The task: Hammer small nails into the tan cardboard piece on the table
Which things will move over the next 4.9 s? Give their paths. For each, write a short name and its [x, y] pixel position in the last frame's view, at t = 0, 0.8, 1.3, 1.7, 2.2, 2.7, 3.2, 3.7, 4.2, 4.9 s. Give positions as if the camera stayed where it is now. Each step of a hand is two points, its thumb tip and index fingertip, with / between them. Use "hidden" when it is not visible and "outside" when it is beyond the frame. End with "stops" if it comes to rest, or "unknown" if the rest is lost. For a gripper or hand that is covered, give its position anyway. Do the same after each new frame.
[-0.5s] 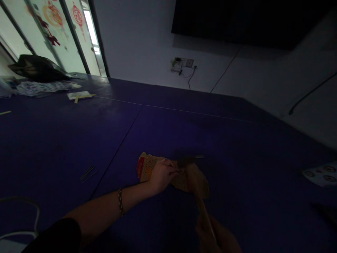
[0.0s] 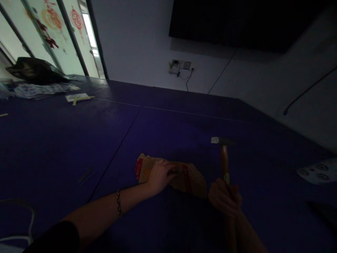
wooden-handled hammer: [226, 172] [217, 175] [210, 176] [210, 177] [207, 175] [206, 175] [204, 175] [204, 175] [202, 178] [193, 187]
small metal nail: hidden hidden hidden [130, 165] [169, 167] [171, 169] stops
left hand: [175, 175]/[177, 168] [116, 175]/[124, 170] unknown
right hand: [232, 186]/[232, 198] [219, 183]/[219, 193] [209, 182]/[213, 193] [208, 182]/[210, 193] [203, 182]/[209, 190] [199, 180]/[204, 187] [198, 181]/[203, 187] [199, 181]/[204, 188] [198, 194]/[200, 202] [189, 213]/[194, 226]

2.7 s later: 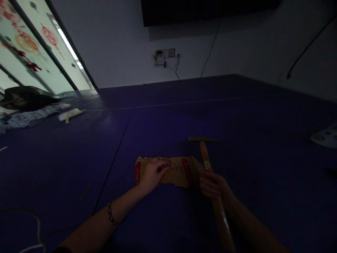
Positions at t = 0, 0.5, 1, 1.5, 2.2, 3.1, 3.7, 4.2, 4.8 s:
wooden-handled hammer: [207, 166] [206, 166] [206, 166] [201, 171] [193, 182] [189, 184] [184, 183] [185, 182] [181, 186]
right hand: [202, 172]/[208, 179] [201, 173]/[206, 178] [201, 174]/[207, 180] [199, 190]/[204, 197] [192, 212]/[199, 225] [187, 212]/[194, 224] [183, 210]/[190, 219] [182, 210]/[187, 218] [180, 213]/[187, 221]

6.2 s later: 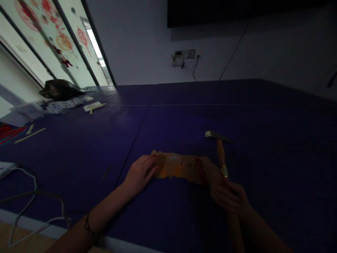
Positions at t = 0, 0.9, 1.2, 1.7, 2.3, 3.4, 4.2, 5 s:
wooden-handled hammer: [224, 171] [222, 171] [221, 171] [219, 172] [222, 167] [215, 168] stops
small metal nail: hidden hidden hidden hidden [161, 163] [181, 162] stops
left hand: [157, 166]/[160, 162] [116, 185]/[116, 178] [113, 186]/[116, 179] [112, 186]/[119, 180] [155, 168]/[160, 168] [180, 165]/[182, 166] stops
right hand: [220, 180]/[224, 191] [219, 180]/[226, 188] [218, 182]/[225, 187] [218, 183]/[222, 188] [215, 173]/[223, 182] [211, 172]/[221, 184] [210, 172]/[222, 184] [210, 174]/[218, 182]

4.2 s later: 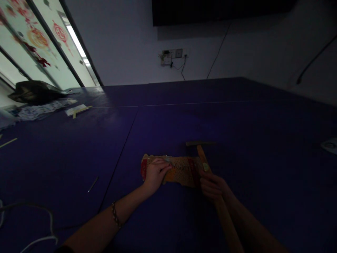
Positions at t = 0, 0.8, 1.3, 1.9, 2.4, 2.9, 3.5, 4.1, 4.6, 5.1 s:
wooden-handled hammer: [206, 167] [206, 167] [207, 168] [187, 182] [185, 183] [186, 186] [225, 167] [226, 170] [220, 170] [220, 170]
left hand: [173, 167]/[172, 171] [172, 167]/[173, 169] [172, 168]/[172, 169] [172, 168]/[173, 170] [171, 168]/[173, 171] [169, 168]/[171, 172] [170, 169]/[169, 165] [156, 168]/[154, 161] [88, 194]/[98, 182] unknown
right hand: [202, 173]/[214, 184] [202, 174]/[210, 181] [204, 177]/[204, 181] [185, 209]/[191, 216] [184, 212]/[187, 217] [185, 218]/[187, 223] [225, 181]/[235, 194] [223, 176]/[231, 192] [214, 179]/[219, 191] [216, 178]/[225, 189]

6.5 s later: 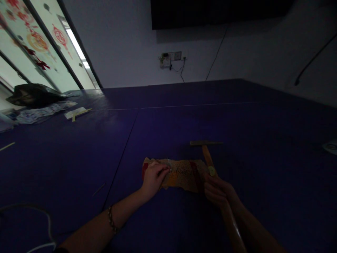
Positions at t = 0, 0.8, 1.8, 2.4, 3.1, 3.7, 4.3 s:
wooden-handled hammer: [212, 170] [210, 171] [209, 172] [209, 172] [187, 183] [177, 188] [179, 188]
right hand: [207, 177]/[214, 186] [205, 178]/[214, 187] [206, 178]/[211, 186] [205, 178]/[211, 186] [187, 212]/[190, 212] [177, 215]/[183, 223] [179, 217]/[181, 225]

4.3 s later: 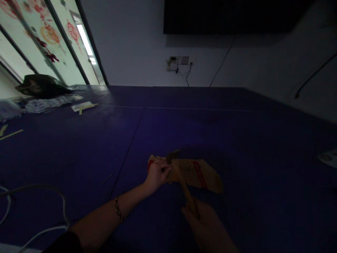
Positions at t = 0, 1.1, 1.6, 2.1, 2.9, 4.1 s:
wooden-handled hammer: [183, 183] [233, 171] [228, 173] [227, 170] [222, 167] [204, 172]
small metal nail: [106, 180] [106, 180] [116, 172] [125, 164] [166, 166] [167, 167]
left hand: [170, 168]/[171, 173] [171, 174]/[169, 164] unknown
right hand: [182, 209]/[184, 216] [232, 173]/[228, 189] [233, 178]/[229, 193] [223, 173]/[228, 188] [214, 170]/[221, 182] [201, 189]/[201, 195]

